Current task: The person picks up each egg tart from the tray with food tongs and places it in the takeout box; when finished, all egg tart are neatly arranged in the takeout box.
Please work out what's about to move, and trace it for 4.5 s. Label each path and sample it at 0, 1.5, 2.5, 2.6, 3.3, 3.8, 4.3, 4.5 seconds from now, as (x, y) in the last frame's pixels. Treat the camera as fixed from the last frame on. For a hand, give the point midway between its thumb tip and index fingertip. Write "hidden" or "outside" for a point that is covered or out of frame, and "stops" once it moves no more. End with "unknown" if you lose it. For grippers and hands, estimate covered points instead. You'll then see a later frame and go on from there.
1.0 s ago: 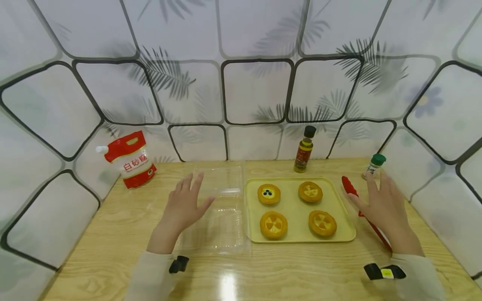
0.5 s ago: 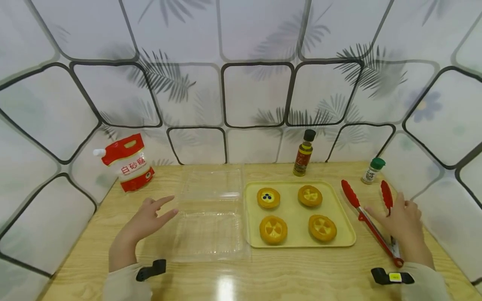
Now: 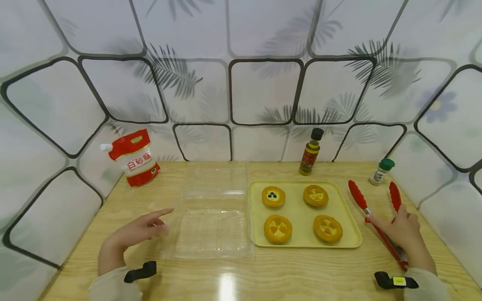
red food tongs: (380, 226) (385, 211) (334, 206) (328, 205) (306, 204) (304, 204) (304, 202) (297, 200)
egg tart with blueberries: (273, 196) (273, 196) (273, 196) (273, 196) (273, 196) (274, 195) (272, 190) (266, 186)
right hand: (385, 211) (385, 214) (332, 201) (328, 201) (304, 199) (302, 201) (301, 199) (297, 196)

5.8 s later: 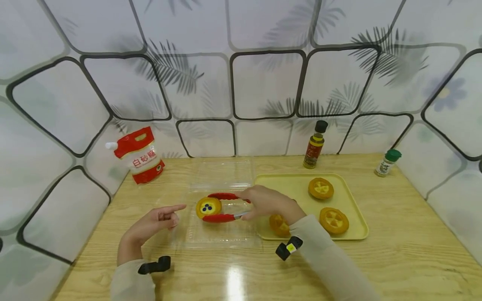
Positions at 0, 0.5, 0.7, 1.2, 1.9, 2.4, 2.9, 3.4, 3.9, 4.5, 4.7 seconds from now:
red food tongs: (240, 210) (235, 210) (235, 210) (236, 212) (239, 208) (261, 198) (301, 194) (329, 197) (346, 199) (350, 199) (350, 200)
right hand: (237, 206) (233, 207) (233, 207) (234, 207) (237, 203) (261, 194) (301, 190) (329, 194) (345, 196) (349, 196) (350, 196)

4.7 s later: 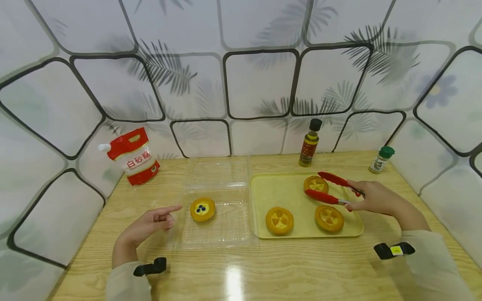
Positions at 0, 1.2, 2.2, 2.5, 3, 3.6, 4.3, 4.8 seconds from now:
red food tongs: (345, 197) (345, 199) (324, 197) (309, 200) (282, 203) (261, 206) (254, 207) (252, 209)
egg tart with yellow fruit strips: (316, 186) (316, 186) (290, 184) (274, 187) (247, 195) (230, 202) (227, 205) (226, 207)
right hand: (344, 194) (344, 196) (321, 195) (306, 197) (280, 201) (260, 203) (253, 203) (251, 206)

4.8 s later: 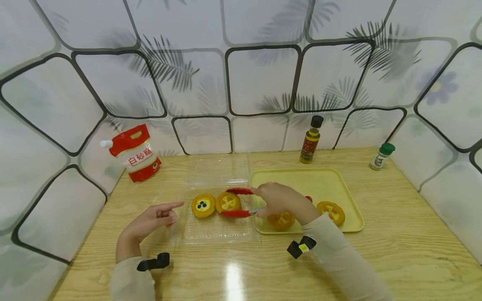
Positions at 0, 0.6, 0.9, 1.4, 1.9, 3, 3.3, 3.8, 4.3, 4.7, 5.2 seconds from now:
red food tongs: (254, 205) (259, 203) (274, 198) (306, 202) (315, 217) (310, 231) (310, 231) (310, 221) (297, 196) (274, 194) (248, 209)
egg tart with yellow fruit chunks: (281, 220) (281, 220) (281, 220) (281, 220) (281, 220) (281, 220) (282, 215) (282, 206) (269, 182) (245, 184) (218, 206)
right hand: (253, 202) (260, 202) (274, 195) (307, 200) (316, 214) (310, 230) (310, 231) (311, 221) (298, 197) (276, 195) (249, 207)

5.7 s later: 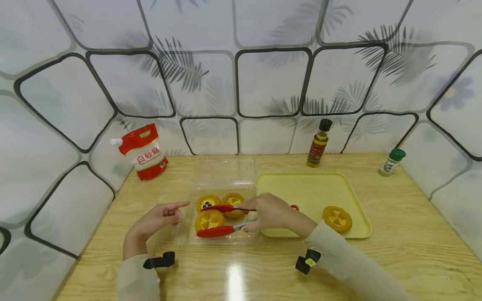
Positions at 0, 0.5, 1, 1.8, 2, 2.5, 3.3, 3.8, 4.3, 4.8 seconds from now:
red food tongs: (240, 220) (236, 221) (237, 221) (238, 221) (239, 219) (252, 210) (314, 198) (349, 205) (370, 222) (371, 230)
right hand: (239, 219) (236, 219) (236, 220) (237, 218) (238, 216) (251, 207) (314, 196) (349, 205) (371, 219) (372, 227)

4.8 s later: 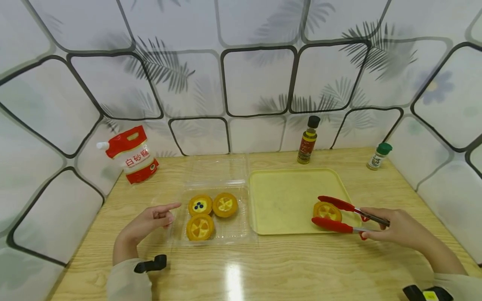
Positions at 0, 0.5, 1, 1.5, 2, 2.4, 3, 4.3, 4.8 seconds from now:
red food tongs: (359, 224) (358, 225) (350, 222) (324, 211) (297, 209) (273, 213) (263, 215) (260, 213) (264, 210)
egg tart with yellow fruit chunks: (327, 214) (327, 215) (319, 211) (294, 203) (265, 203) (241, 213) (234, 221) (235, 226) (235, 226)
right hand: (360, 221) (358, 225) (350, 221) (324, 211) (297, 206) (273, 211) (262, 213) (259, 210) (263, 206)

